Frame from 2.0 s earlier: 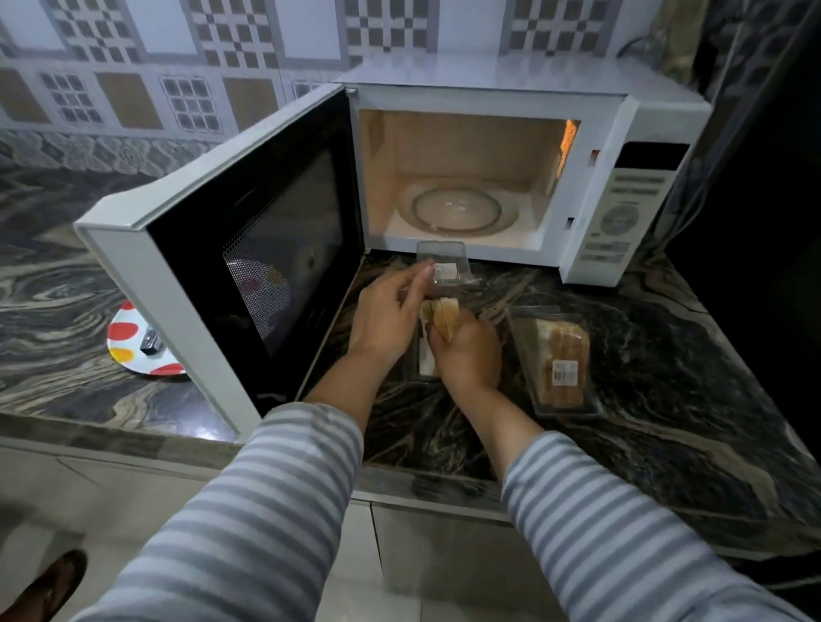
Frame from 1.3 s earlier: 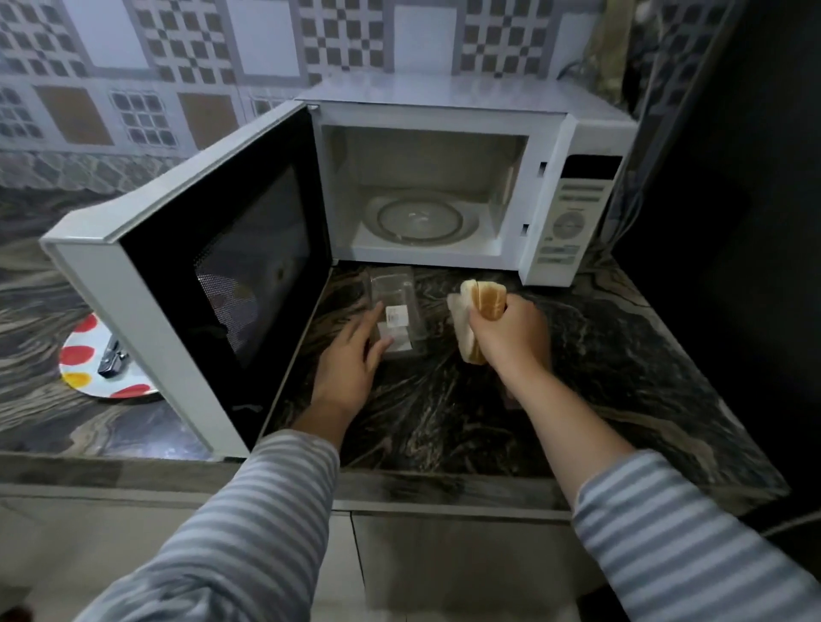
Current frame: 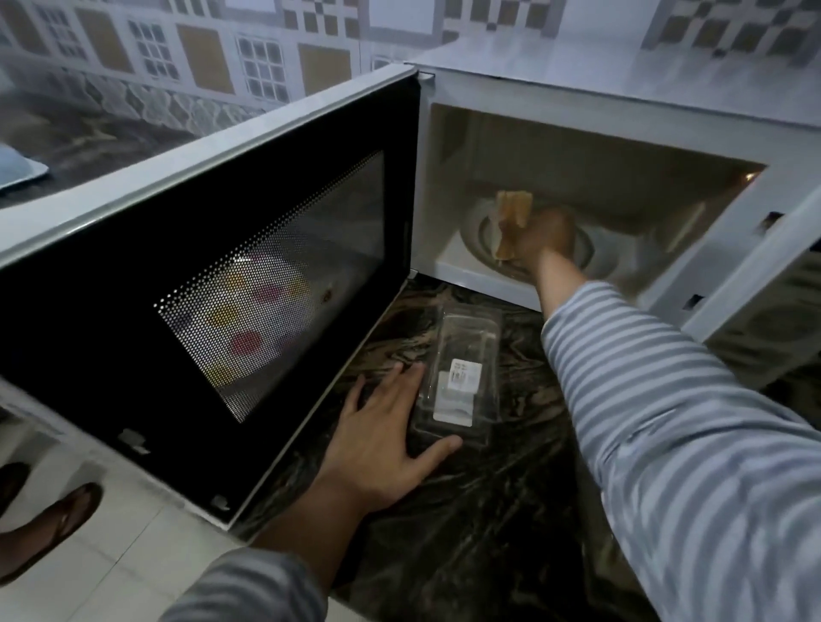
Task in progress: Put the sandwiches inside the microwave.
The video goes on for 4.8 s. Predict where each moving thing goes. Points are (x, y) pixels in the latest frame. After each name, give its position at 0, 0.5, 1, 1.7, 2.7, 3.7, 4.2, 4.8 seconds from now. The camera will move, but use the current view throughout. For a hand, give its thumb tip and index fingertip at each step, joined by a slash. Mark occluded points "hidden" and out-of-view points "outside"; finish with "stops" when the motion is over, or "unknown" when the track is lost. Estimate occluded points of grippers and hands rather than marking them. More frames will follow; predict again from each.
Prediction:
triangular sandwich: (655, 564) (655, 564) (655, 564) (655, 564) (655, 564) (621, 410) (777, 606) outside
clear plastic sandwich container: (632, 529) (632, 529) (632, 529) (605, 485) (638, 478) (622, 353) (600, 409) (581, 415)
left hand: (457, 437)/(423, 357) (453, 453)/(404, 349) outside/(596, 479) (602, 553)/(562, 449) (619, 533)/(619, 468) (630, 377)/(619, 370) (579, 452)/(581, 444) (555, 504)/(556, 449)
right hand: (505, 218)/(524, 229) (577, 374)/(576, 350) (657, 613)/(637, 590) (625, 553)/(609, 545) (724, 560)/(724, 504) (599, 387)/(604, 409) (733, 549)/(754, 583) (800, 492)/(817, 516)

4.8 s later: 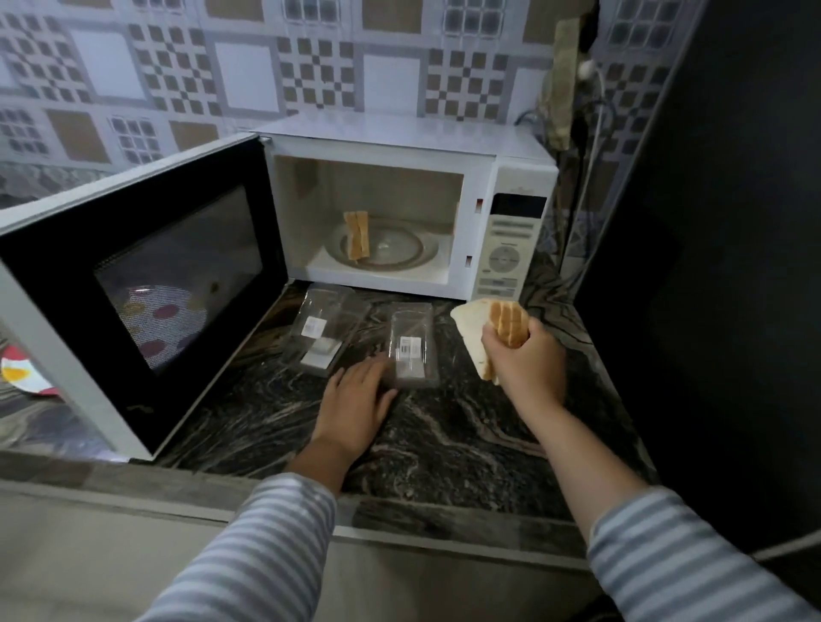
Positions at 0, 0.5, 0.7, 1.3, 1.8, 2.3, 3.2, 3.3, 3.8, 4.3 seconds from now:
triangular sandwich: (494, 333) (424, 235) (407, 239) (391, 238) stops
left hand: (394, 389)/(391, 357) (387, 390)/(371, 351) (390, 385)/(371, 346) (387, 386)/(370, 347) (371, 383)/(368, 350) (393, 357)/(393, 332) (383, 328)/(383, 331) (365, 297)/(366, 308) (302, 319)/(303, 303) (315, 367)/(319, 334)
right hand: (487, 323)/(501, 336) (419, 227)/(434, 232) (401, 227)/(418, 235) (388, 235)/(403, 242) (420, 275)/(429, 265) (415, 360)/(430, 338) (440, 365)/(447, 338) (430, 335)/(435, 305) (326, 334)/(329, 329) (345, 370)/(353, 339)

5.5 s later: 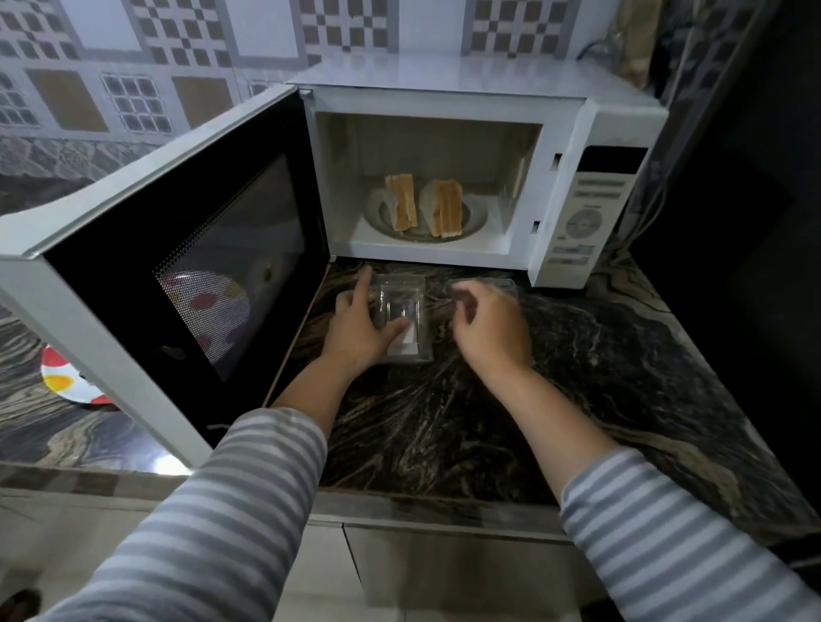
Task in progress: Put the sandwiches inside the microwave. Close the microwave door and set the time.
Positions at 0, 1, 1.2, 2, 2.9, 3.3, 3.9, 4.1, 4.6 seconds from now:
clear plastic sandwich container: (402, 318) (407, 223) (415, 102) (442, 32) (429, 38) stops
clear plastic sandwich container: (494, 295) (519, 229) (543, 129) (505, 44) (517, 40) stops
white microwave door with dark window: (205, 269) (205, 269) (205, 269) (205, 269) (205, 269) (307, 266) (376, 261) (396, 251) (405, 221)
left hand: (411, 319)/(367, 267) (444, 240)/(401, 160) (458, 133)/(406, 28) (465, 35)/outside (337, 60)/(335, 48) (186, 79)/(258, 141) (341, 112)/(383, 120) (438, 117)/(447, 96) (553, 132)/(515, 55)
right hand: (462, 299)/(456, 280) (497, 230)/(553, 160) (522, 132)/(595, 40) (486, 28)/outside (347, 124)/(403, 102) (78, 187)/(203, 155) (363, 191)/(428, 137) (465, 150)/(521, 114) (575, 101)/(590, 75)

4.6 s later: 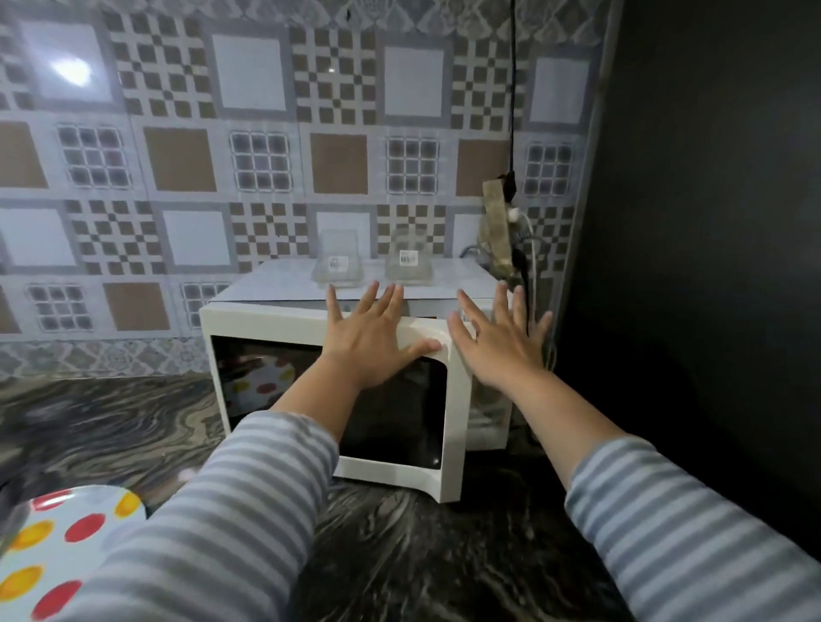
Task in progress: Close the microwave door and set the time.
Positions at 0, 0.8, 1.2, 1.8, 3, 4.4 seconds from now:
white microwave door with dark window: (331, 398) (325, 390) (327, 387) (329, 384) (341, 381) (341, 381)
left hand: (437, 337)/(401, 279) (431, 323)/(399, 283) (431, 320)/(398, 286) (430, 321)/(395, 289) (454, 495)/(428, 456) (458, 497)/(430, 459)
right hand: (450, 312)/(460, 289) (443, 319)/(450, 286) (446, 315)/(450, 289) (446, 313)/(450, 291) (482, 457)/(494, 411) (485, 442)/(493, 400)

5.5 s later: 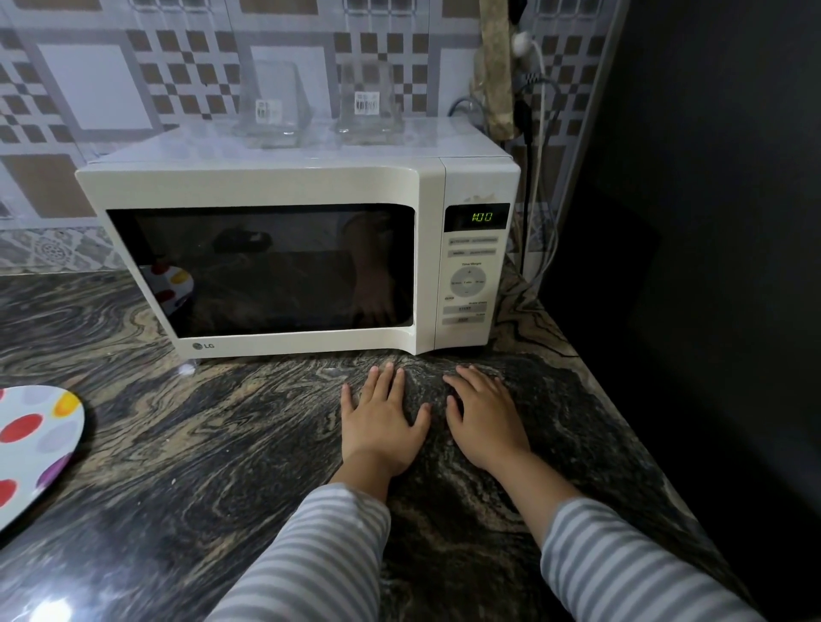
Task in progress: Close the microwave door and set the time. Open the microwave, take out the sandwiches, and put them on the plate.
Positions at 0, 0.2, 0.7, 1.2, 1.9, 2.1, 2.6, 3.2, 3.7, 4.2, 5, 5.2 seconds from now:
white microwave door with dark window: (267, 267) (267, 267) (267, 267) (267, 267) (267, 267) (267, 267) (267, 267) (273, 266) (275, 269) (268, 292) (108, 417) (53, 435)
left hand: (426, 397)/(399, 360) (425, 399)/(399, 360) (425, 399)/(399, 361) (426, 397)/(400, 359) (426, 397)/(399, 358) (418, 379)/(388, 336) (445, 197)/(396, 131) (437, 202)/(398, 138) (438, 206)/(400, 142) (443, 256)/(357, 157) (45, 541)/outside outside
right hand: (448, 391)/(445, 367) (448, 391)/(445, 367) (448, 392)/(445, 367) (468, 357)/(470, 309) (468, 360)/(469, 312) (468, 334)/(471, 291) (460, 174)/(459, 125) (461, 178)/(453, 137) (462, 179)/(454, 140) (421, 158)/(416, 128) outside/(1, 317) outside

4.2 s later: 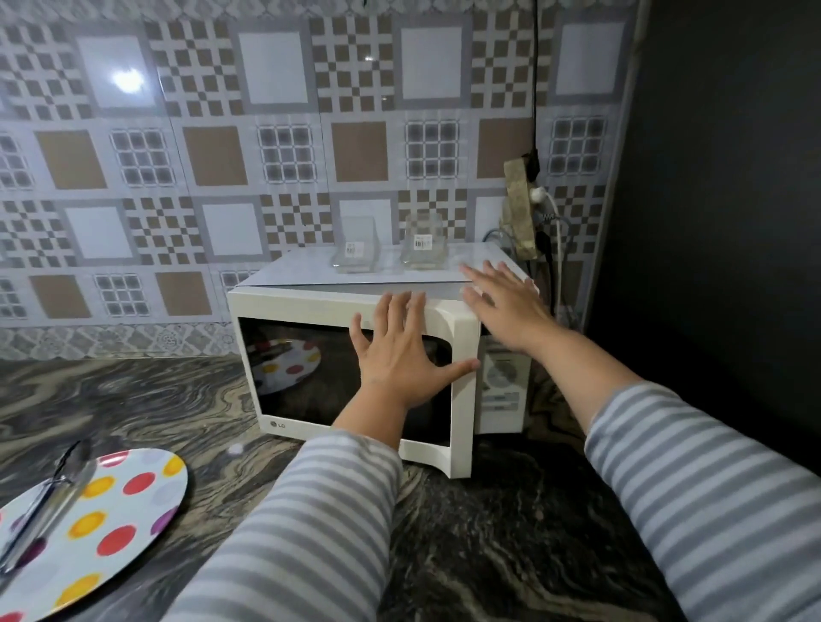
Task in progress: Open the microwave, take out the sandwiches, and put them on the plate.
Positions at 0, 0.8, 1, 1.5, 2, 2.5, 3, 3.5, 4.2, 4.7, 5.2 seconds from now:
white microwave door with dark window: (346, 378) (234, 470) (198, 480) (184, 464) stops
white polka-dot plate: (85, 528) (85, 528) (85, 528) (85, 528) (85, 528) (85, 528) (113, 522) (47, 599) outside outside outside
metal tongs: (46, 505) (46, 505) (46, 505) (46, 505) (46, 505) (46, 505) (19, 513) outside outside outside outside
left hand: (480, 356)/(419, 286) (247, 525)/(199, 358) (136, 554)/(90, 372) outside outside outside/(23, 507) (3, 532)/(18, 497) outside outside outside outside
right hand: (463, 286)/(459, 264) (183, 460)/(240, 390) (55, 490)/(153, 404) outside (38, 593)/(82, 538) (131, 522)/(164, 489) (115, 519)/(149, 483) (39, 605)/(120, 543) outside outside outside

